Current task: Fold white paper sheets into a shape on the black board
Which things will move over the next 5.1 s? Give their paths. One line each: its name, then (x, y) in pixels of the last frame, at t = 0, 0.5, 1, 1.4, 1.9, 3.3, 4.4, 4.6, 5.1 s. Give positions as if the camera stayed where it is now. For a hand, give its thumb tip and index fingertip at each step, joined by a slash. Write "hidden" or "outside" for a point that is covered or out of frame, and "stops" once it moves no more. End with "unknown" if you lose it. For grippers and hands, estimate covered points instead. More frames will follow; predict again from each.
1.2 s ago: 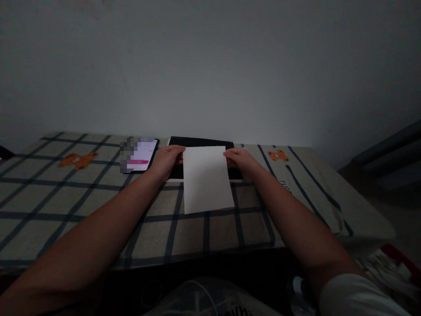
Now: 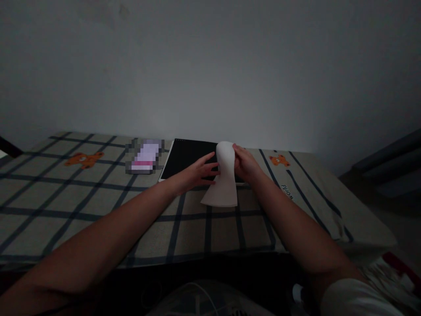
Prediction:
white paper sheet: (224, 176) (212, 179) (209, 171) (209, 168) (207, 171) (211, 186) (214, 172) (216, 168) (208, 165)
left hand: (211, 164)/(214, 153) (219, 164)/(216, 154) (203, 154)/(206, 154) (191, 152)/(190, 130) (205, 162)/(200, 138) (197, 155)/(200, 151) (202, 163)/(205, 159) (202, 170)/(203, 168) (186, 146)/(193, 143)
right hand: (232, 144)/(228, 146) (223, 148)/(225, 154) (234, 145)/(236, 150) (242, 145)/(244, 148) (233, 146)/(221, 149) (225, 158)/(230, 161) (242, 144)/(241, 147) (248, 141)/(244, 146) (218, 166)/(214, 165)

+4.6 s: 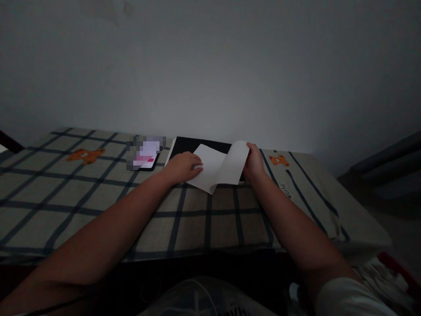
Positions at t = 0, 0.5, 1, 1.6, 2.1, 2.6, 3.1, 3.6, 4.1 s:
white paper sheet: (216, 167) (208, 163) (207, 156) stops
left hand: (202, 168)/(203, 167) (187, 144)/(194, 142) (206, 174)/(209, 167) (202, 170)/(199, 154) (202, 168)/(198, 152) (205, 182)/(208, 159) (210, 179)/(213, 165) (214, 187)/(216, 167) (215, 188)/(214, 169)
right hand: (248, 141)/(244, 146) (219, 165)/(214, 164) (218, 168)/(216, 163) (218, 170)/(216, 165) (218, 168)/(216, 164) (219, 168)/(216, 163) (217, 167)/(214, 165) (217, 169)/(215, 170) (219, 170)/(215, 171)

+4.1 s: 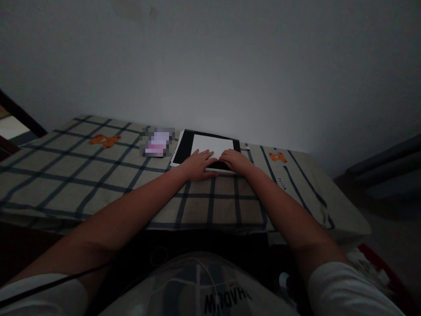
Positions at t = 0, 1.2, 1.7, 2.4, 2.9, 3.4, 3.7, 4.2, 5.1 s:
left hand: (217, 176)/(218, 160) (217, 175)/(218, 160) (218, 175)/(219, 160) (217, 174)/(219, 160) (217, 174)/(218, 160) (218, 171)/(216, 161) (216, 165)/(212, 162) (210, 158)/(204, 159) (215, 168)/(215, 162)
right hand: (222, 161)/(218, 162) (224, 160)/(221, 162) (229, 160)/(227, 163) (239, 161)/(235, 163) (226, 161)/(223, 160) (224, 162)/(222, 162) stops

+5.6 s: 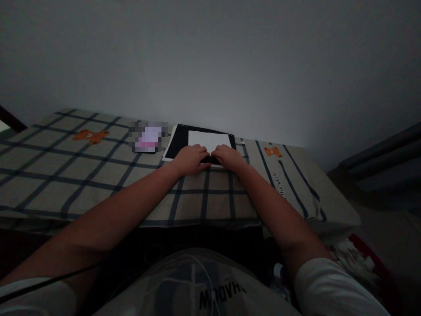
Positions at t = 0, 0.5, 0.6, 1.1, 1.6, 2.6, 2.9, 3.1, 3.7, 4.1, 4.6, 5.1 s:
left hand: (211, 165)/(209, 157) (210, 165)/(209, 158) (209, 166)/(208, 158) (211, 165)/(207, 156) (208, 163)/(201, 159) (207, 163)/(204, 157) (206, 163)/(203, 158) (206, 163)/(203, 158) (205, 162)/(201, 157) (203, 158)/(195, 158) (201, 155)/(190, 156) (197, 156)/(184, 156)

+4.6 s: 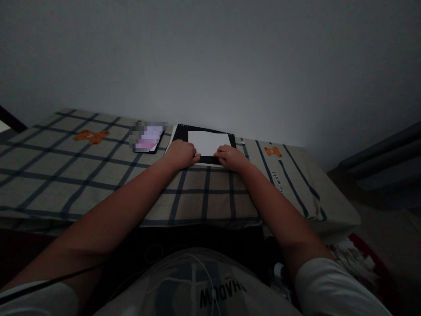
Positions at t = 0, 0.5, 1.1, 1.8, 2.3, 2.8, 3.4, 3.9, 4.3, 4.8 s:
white paper sheet: (209, 143) (209, 143) (210, 143) (205, 142) (210, 153) (209, 150) (207, 145) (209, 144) (213, 144) (207, 145)
left hand: (201, 155)/(191, 156) (197, 155)/(184, 156) (205, 163)/(206, 156) (204, 164)/(205, 156) (202, 164)/(203, 153) (204, 170)/(205, 157) (205, 160)/(206, 149) (204, 157)/(207, 146) (205, 164)/(207, 155) (208, 168)/(216, 150)
right hand: (218, 158)/(213, 158) (219, 158)/(213, 158) (215, 160)/(210, 156) (223, 154)/(222, 154) (220, 155)/(221, 158) (217, 158)/(216, 154) (212, 160)/(212, 162) (217, 150)/(223, 154) (228, 146)/(228, 140) (221, 155)/(219, 153)

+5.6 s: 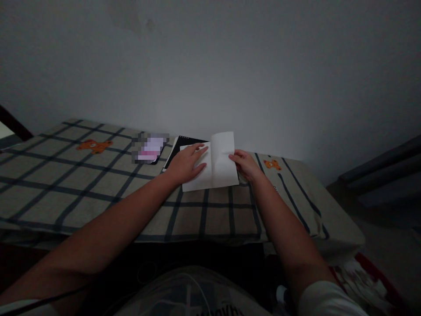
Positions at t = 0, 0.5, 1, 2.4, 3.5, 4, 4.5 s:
white paper sheet: (211, 165) (211, 168) (210, 176) (208, 188) (207, 192) (210, 192) (208, 189)
left hand: (205, 164)/(207, 148) (200, 143)/(200, 146) (205, 149)/(202, 149) (208, 157)/(208, 159) stops
right hand: (229, 157)/(229, 155) (232, 156)/(232, 157) (226, 154)/(216, 141) (211, 158)/(210, 160) (212, 160)/(210, 162) (212, 159)/(212, 162) (212, 156)/(210, 158)

